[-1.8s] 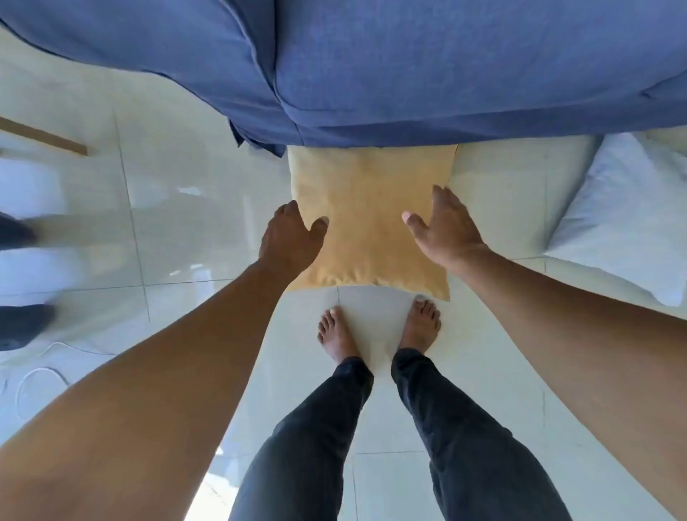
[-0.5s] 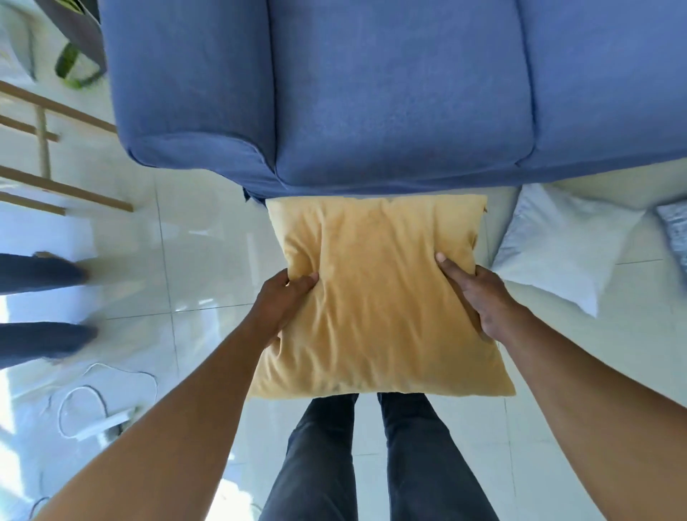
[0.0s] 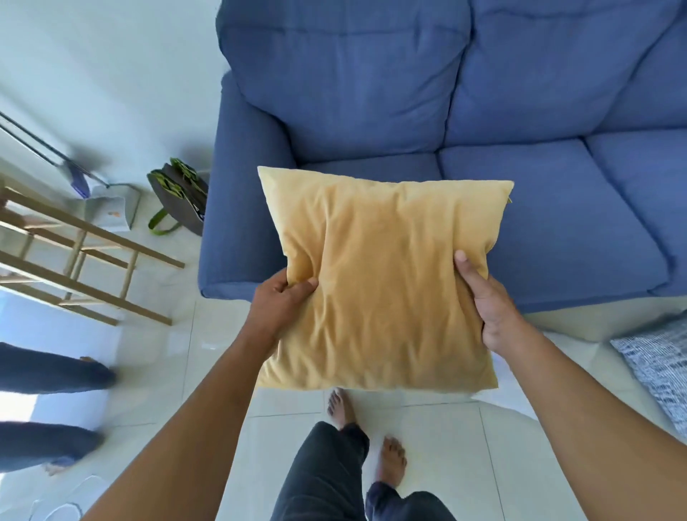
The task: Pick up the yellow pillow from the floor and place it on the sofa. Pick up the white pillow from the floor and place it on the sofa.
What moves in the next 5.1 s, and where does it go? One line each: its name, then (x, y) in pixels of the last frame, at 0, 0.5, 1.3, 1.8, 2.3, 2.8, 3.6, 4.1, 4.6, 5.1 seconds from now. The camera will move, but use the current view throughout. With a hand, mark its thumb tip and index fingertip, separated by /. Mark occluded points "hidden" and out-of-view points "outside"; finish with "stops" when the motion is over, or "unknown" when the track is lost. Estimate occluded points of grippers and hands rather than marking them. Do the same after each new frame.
yellow pillow: (383, 281) (374, 200) (369, 130) (361, 149) (357, 150) stops
left hand: (315, 282)/(317, 276) (306, 179)/(302, 179) (323, 104)/(311, 88) (326, 110)/(310, 106) (333, 106)/(315, 119) (419, 129)/(414, 122) outside (685, 337)/outside (574, 346)/(569, 334) (565, 354)/(549, 347)
right hand: (454, 250)/(442, 262) (419, 130)/(424, 145) (401, 87)/(412, 85) (395, 101)/(410, 104) (408, 89)/(421, 101) (475, 120)/(497, 122) outside outside (575, 386)/(578, 412) (574, 383)/(558, 399)

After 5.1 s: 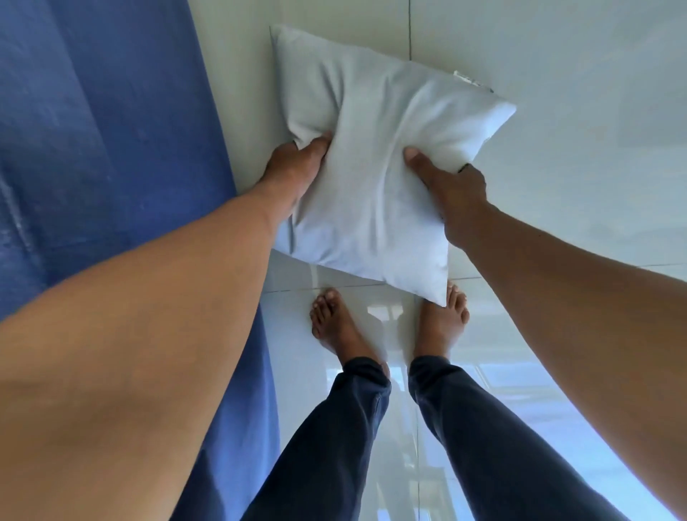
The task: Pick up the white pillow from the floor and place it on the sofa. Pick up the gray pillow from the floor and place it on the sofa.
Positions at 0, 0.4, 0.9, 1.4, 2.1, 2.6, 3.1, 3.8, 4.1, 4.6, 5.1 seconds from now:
white pillow: (376, 167) (416, 147) hidden hidden hidden hidden outside outside stops
left hand: (331, 132)/(317, 148) (315, 64)/(310, 96) unknown
right hand: (406, 144)/(434, 158) (556, 27)/(580, 54) unknown

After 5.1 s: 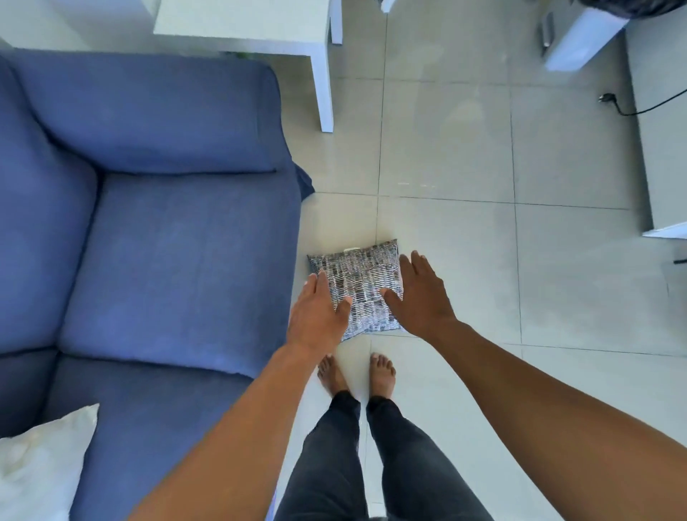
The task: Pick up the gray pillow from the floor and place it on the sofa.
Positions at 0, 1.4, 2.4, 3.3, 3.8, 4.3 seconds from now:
gray patterned pillow: (360, 290) (361, 280) (222, 189) outside outside outside
left hand: (346, 294)/(318, 268) (347, 290)/(343, 283) (194, 235)/(186, 226) outside (0, 270)/(1, 277) outside
right hand: (385, 287)/(406, 255) (374, 270)/(378, 274) (241, 157)/(263, 145) (14, 182)/(3, 164) (33, 199)/(30, 188) (22, 182)/(34, 171)

